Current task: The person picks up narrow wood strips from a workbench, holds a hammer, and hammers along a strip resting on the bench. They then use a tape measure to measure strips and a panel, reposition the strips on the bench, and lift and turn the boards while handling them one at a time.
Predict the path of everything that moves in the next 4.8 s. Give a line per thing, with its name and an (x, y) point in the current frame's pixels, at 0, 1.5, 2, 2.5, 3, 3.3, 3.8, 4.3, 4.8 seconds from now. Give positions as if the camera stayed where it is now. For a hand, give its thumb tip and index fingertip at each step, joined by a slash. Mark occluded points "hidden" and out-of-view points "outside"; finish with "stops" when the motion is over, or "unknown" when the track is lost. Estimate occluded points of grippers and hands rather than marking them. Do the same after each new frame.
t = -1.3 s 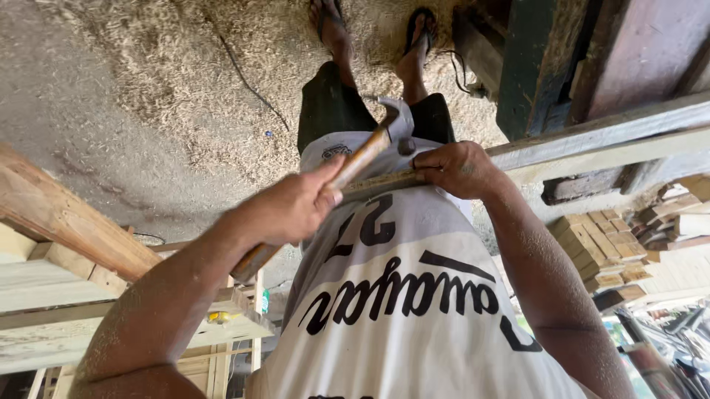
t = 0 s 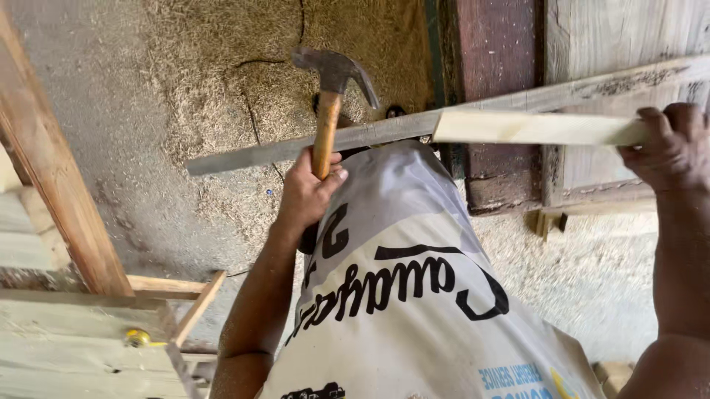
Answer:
claw hammer with wooden handle: (328, 116) (322, 86) (310, 87) (307, 89) (277, 89) (264, 59) (264, 46) (269, 51) (275, 66)
long narrow pale wood strip: (599, 131) (521, 76) (516, 80) (519, 81) (512, 70) (507, 38) (504, 22) (519, 32) (535, 48)
left hand: (341, 172)/(330, 156) (333, 113)/(327, 97) (324, 117)/(317, 105) (322, 117)/(317, 106) (292, 111)/(287, 100) (280, 83)/(273, 73) (277, 72)/(269, 62) (282, 82)/(276, 75) (298, 97)/(288, 91)
right hand: (602, 148)/(627, 109) (499, 76)/(514, 59) (515, 88)/(525, 68) (500, 120)/(529, 59) (502, 114)/(552, 33) (496, 87)/outside (496, 75)/outside (498, 88)/outside (524, 59)/(566, 37)

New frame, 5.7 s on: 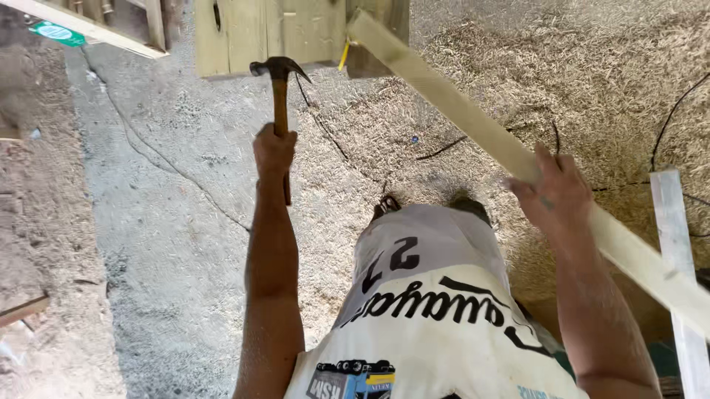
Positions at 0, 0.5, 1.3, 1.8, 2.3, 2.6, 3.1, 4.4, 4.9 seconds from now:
claw hammer with wooden handle: (281, 116) (296, 39) (292, 49) stops
long narrow pale wood strip: (532, 172) (455, 0) outside outside outside outside outside outside outside
yellow tape measure: (351, 40) (351, 40) (313, 21) outside outside outside (129, 1) (154, 3) (255, 34)
left hand: (293, 132)/(282, 132) (297, 66)/(282, 38) (320, 33)/(315, 4) outside outside outside outside (175, 4)/(176, 4) (265, 34)/(265, 39)
right hand: (512, 185)/(544, 148) (392, 4)/outside (315, 28)/(324, 35) outside outside outside outside outside (412, 102)/(440, 99)

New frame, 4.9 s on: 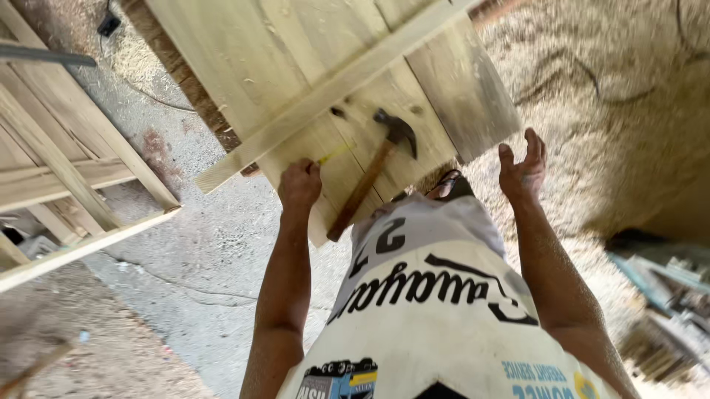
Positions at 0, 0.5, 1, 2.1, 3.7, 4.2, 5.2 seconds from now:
long narrow pale wood strip: (366, 67) (366, 67) (366, 67) (394, 67) (403, 48) stops
yellow tape measure: (307, 172) (307, 167) (305, 171) (262, 145) (207, 181) stops
left hand: (316, 166)/(313, 168) (318, 157)/(308, 157) (317, 159)/(309, 157) (272, 136)/(273, 135) (210, 172)/(216, 174) (217, 173)/(219, 164) (217, 172)/(221, 171)
right hand: (501, 147)/(527, 129) outside outside (408, 30)/(416, 34) (406, 48)/(433, 20) stops

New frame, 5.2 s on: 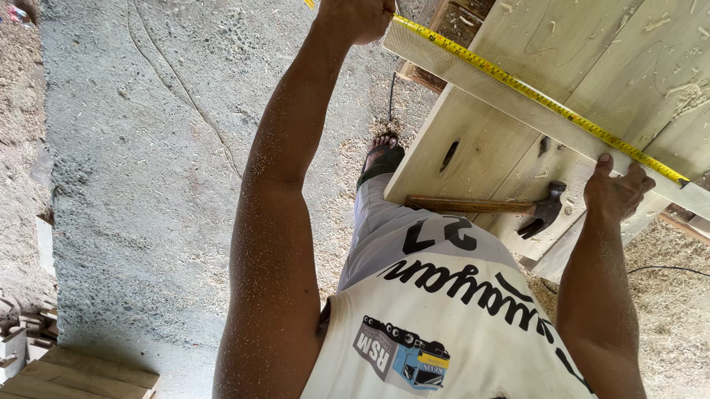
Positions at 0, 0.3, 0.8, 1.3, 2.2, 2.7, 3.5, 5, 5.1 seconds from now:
long narrow pale wood strip: (599, 151) (595, 151) (593, 151) (612, 160) (586, 154) (588, 156) (600, 163) (585, 153) (585, 154)
yellow tape measure: (372, 10) (373, 10) (370, 11) (361, 2) outside outside (340, 18) (346, 15) (347, 15)
left hand: (392, 13)/(391, 15) (392, 14)/(391, 17) (388, 16)/(388, 19) (374, 11)/(379, 18) outside outside (364, 34)/(356, 34) (367, 24)/(374, 26) (365, 22)/(373, 26)
right hand: (604, 155)/(635, 165) (603, 156)/(635, 163) (601, 156)/(634, 162) (604, 143)/(649, 152) (579, 155)/(636, 154) (579, 156)/(637, 155) (602, 146)/(660, 161) (585, 154)/(640, 159) (584, 154)/(639, 159)

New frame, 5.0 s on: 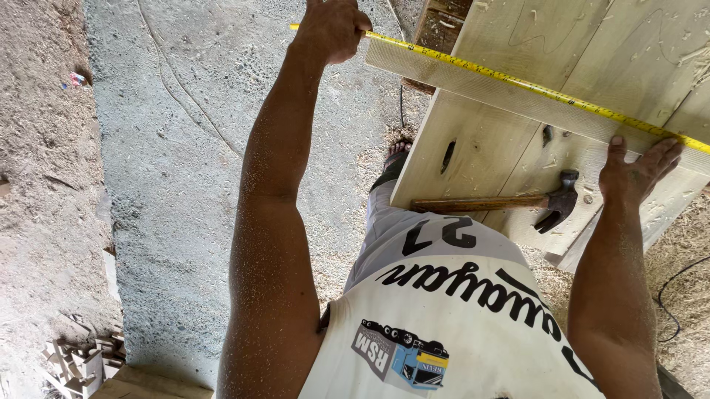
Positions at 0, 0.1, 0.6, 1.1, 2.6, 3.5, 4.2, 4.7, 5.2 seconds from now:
long narrow pale wood strip: (616, 133) (616, 134) (615, 133) (632, 138) hidden hidden hidden hidden hidden
yellow tape measure: (342, 29) (343, 29) (341, 28) (357, 39) hidden hidden hidden hidden hidden
left hand: (363, 34)/(370, 35) (360, 32)/(370, 35) (361, 32)/(370, 36) (380, 43)/(377, 43) (542, 391)/outside outside unknown
right hand: (615, 134)/(683, 132) (615, 134)/(683, 132) (613, 132)/(684, 130) (617, 138)/(681, 141) (407, 382)/(393, 374) outside (368, 392)/(352, 386) outside/(365, 393) outside

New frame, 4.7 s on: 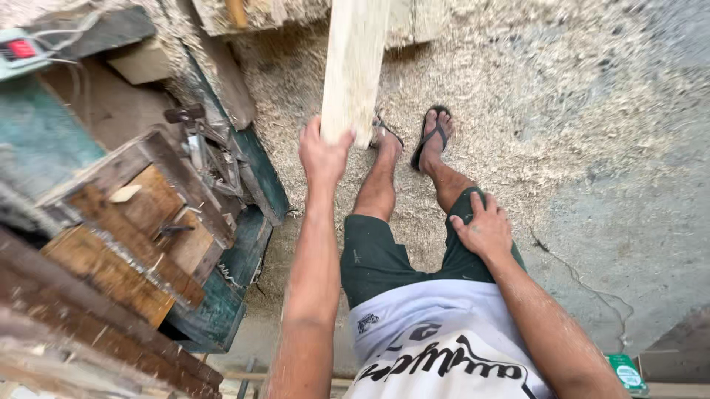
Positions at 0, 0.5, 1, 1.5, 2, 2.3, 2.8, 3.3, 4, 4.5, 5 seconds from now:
wide pale wood board: (357, 50) (360, 158) (327, 291) (283, 270) (356, 204) (394, 120) (392, 74) (393, 9) outside stops
left hand: (356, 132)/(331, 113) (364, 224)/(340, 206) (353, 330)/(336, 316) (326, 369)/(292, 347) (335, 307)/(332, 295) (374, 245)/(385, 237) (361, 240)/(356, 223) (343, 282)/(344, 278) outside outside outside
right hand: (451, 219)/(474, 191) (439, 210)/(439, 198) (350, 293)/(325, 299) (299, 302)/(281, 307) (327, 262)/(328, 243) (389, 189)/(376, 196) (393, 185)/(379, 195) (389, 105)/(379, 89) (369, 210)/(376, 189) (350, 308)/(346, 292) (339, 337)/(341, 324)

